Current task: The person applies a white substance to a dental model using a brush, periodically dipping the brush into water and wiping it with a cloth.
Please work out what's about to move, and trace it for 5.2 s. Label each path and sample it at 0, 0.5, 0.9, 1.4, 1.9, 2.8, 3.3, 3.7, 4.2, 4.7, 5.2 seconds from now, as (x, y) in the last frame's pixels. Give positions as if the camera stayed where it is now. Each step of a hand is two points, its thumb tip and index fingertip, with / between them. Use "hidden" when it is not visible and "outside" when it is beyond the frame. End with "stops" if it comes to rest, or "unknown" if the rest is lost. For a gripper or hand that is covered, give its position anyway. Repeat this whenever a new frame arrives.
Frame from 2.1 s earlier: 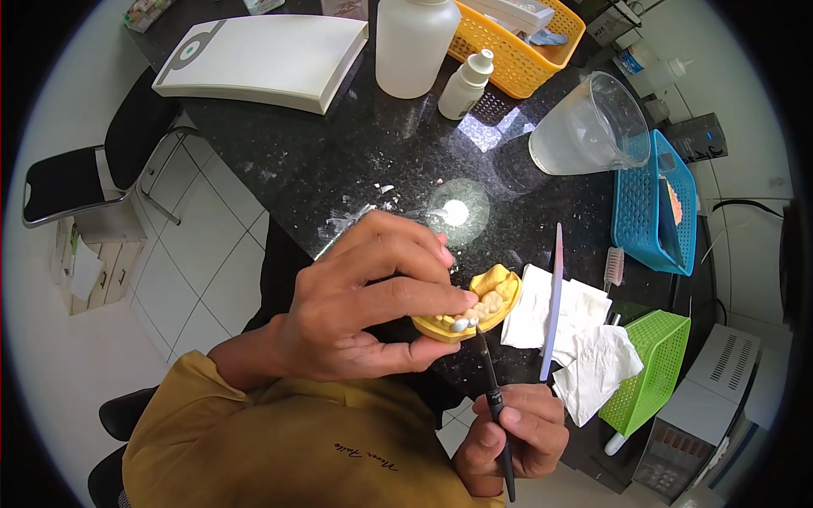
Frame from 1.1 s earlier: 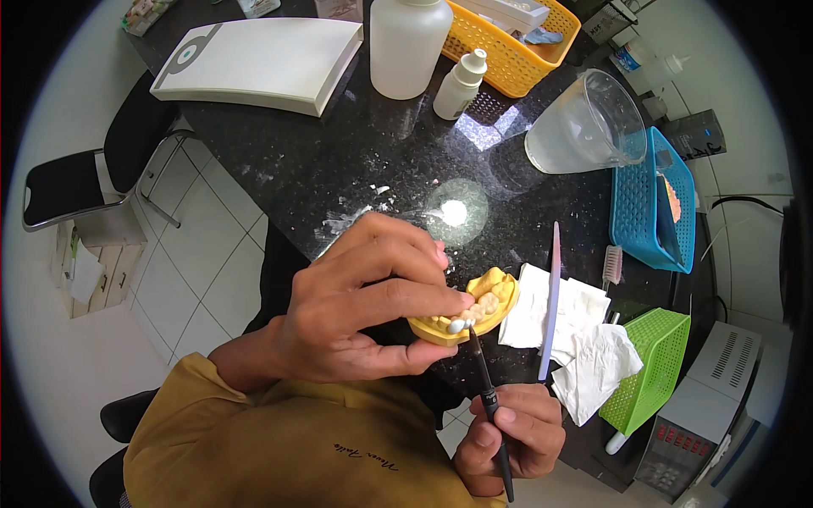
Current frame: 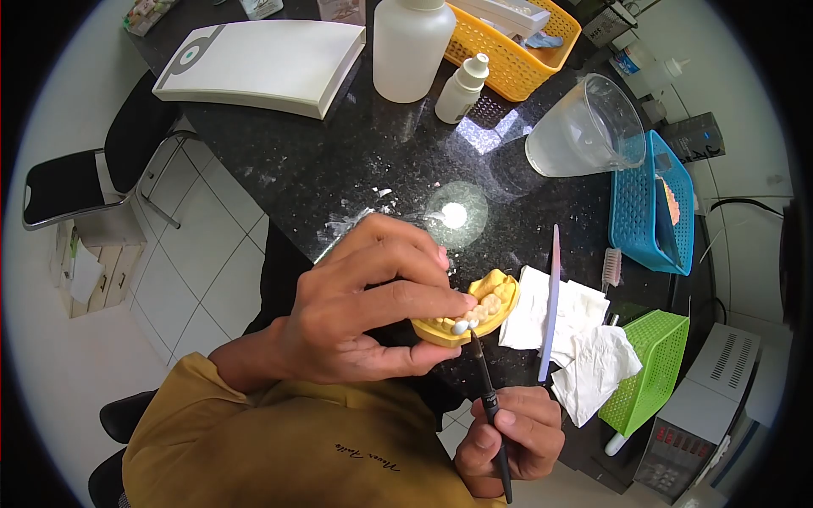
black brush: (492, 411) (491, 411) (494, 410) (493, 411) (504, 423) (510, 412) (511, 411) (510, 423) (493, 408) stops
left hand: (455, 343)/(462, 296) (455, 345)/(461, 297) (454, 346)/(462, 296) (456, 349)/(462, 297) (455, 349)/(460, 297) (438, 339)/(448, 286) (443, 339)/(448, 288) (444, 336)/(451, 289) (446, 336)/(454, 294) stops
right hand: (462, 416)/(499, 409) (457, 417)/(496, 411) (462, 415)/(498, 408) (461, 416)/(499, 411) (468, 428)/(511, 424) (478, 382)/(496, 368) (480, 382)/(497, 369) (478, 422)/(507, 414) (462, 412)/(496, 405) unknown

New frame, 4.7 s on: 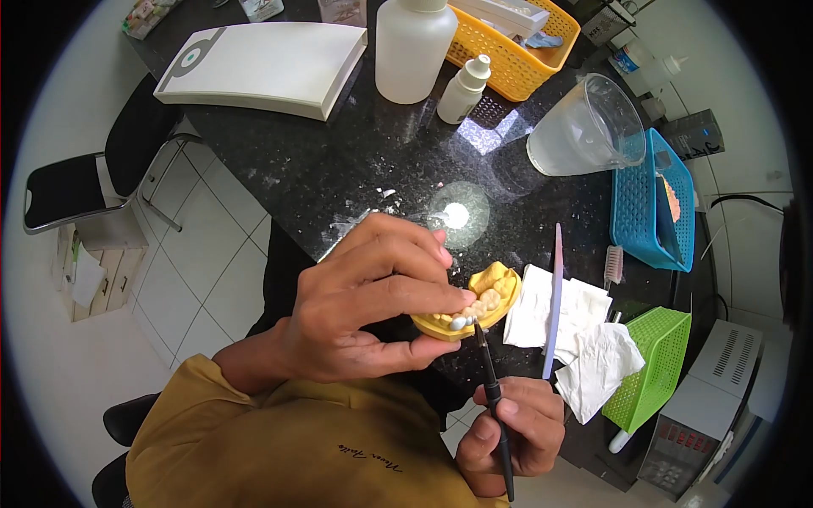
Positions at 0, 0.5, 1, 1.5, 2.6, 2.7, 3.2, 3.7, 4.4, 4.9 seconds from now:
yellow dental model: (470, 307) (470, 308) (470, 308) (469, 309) (520, 385) (525, 393) (519, 410) (532, 400) (484, 313) (476, 296)
black brush: (498, 406) (498, 407) (499, 410) (494, 407) (592, 414) (599, 433) (577, 459) (601, 455) (527, 417) (516, 404)
crumpled white tissue: (598, 367) (598, 367) (598, 367) (598, 367) (602, 358) (607, 362) (576, 381) (582, 383) (616, 354) (616, 354)
left hand: (450, 335)/(459, 295) (449, 337)/(461, 294) (452, 339)/(460, 293) (452, 339)/(460, 294) (493, 408)/(518, 374) (499, 417)/(524, 382) (513, 431)/(534, 395) (511, 422)/(535, 390) (463, 350)/(475, 296) (448, 338)/(455, 285)

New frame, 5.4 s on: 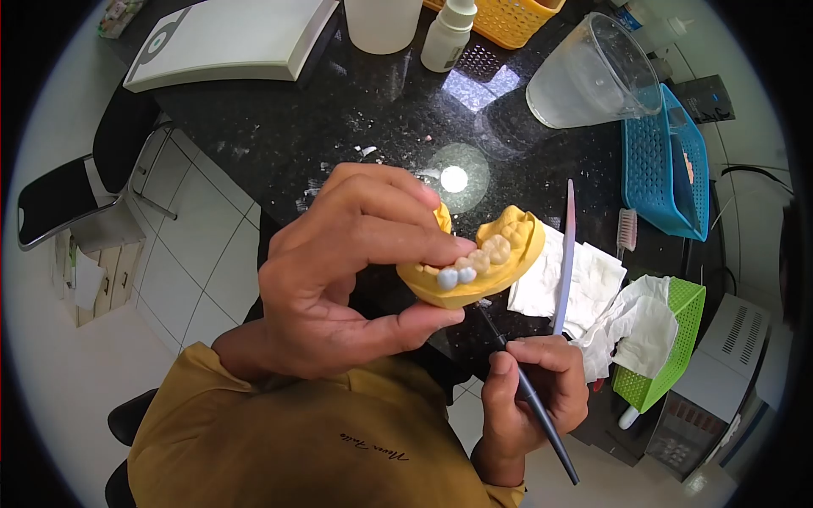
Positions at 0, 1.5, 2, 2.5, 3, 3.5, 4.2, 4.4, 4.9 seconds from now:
yellow dental model: (474, 263) (480, 290) (478, 288) (478, 288) hidden hidden (472, 289) (479, 292) (484, 300)
black brush: (526, 387) (514, 398) (510, 397) (513, 397) (510, 399) (510, 399) (568, 404) (558, 430) (512, 410)
left hand: (444, 316)/(448, 250) (459, 331)/(464, 278) stops
right hand: (491, 351)/(512, 341) (478, 400)/(521, 398) (474, 398)/(516, 397) (478, 401)/(520, 396) (474, 400)/(516, 398) (474, 403)/(517, 399) (551, 382)/(567, 368) (534, 406)/(555, 401) (488, 418)/(521, 410)

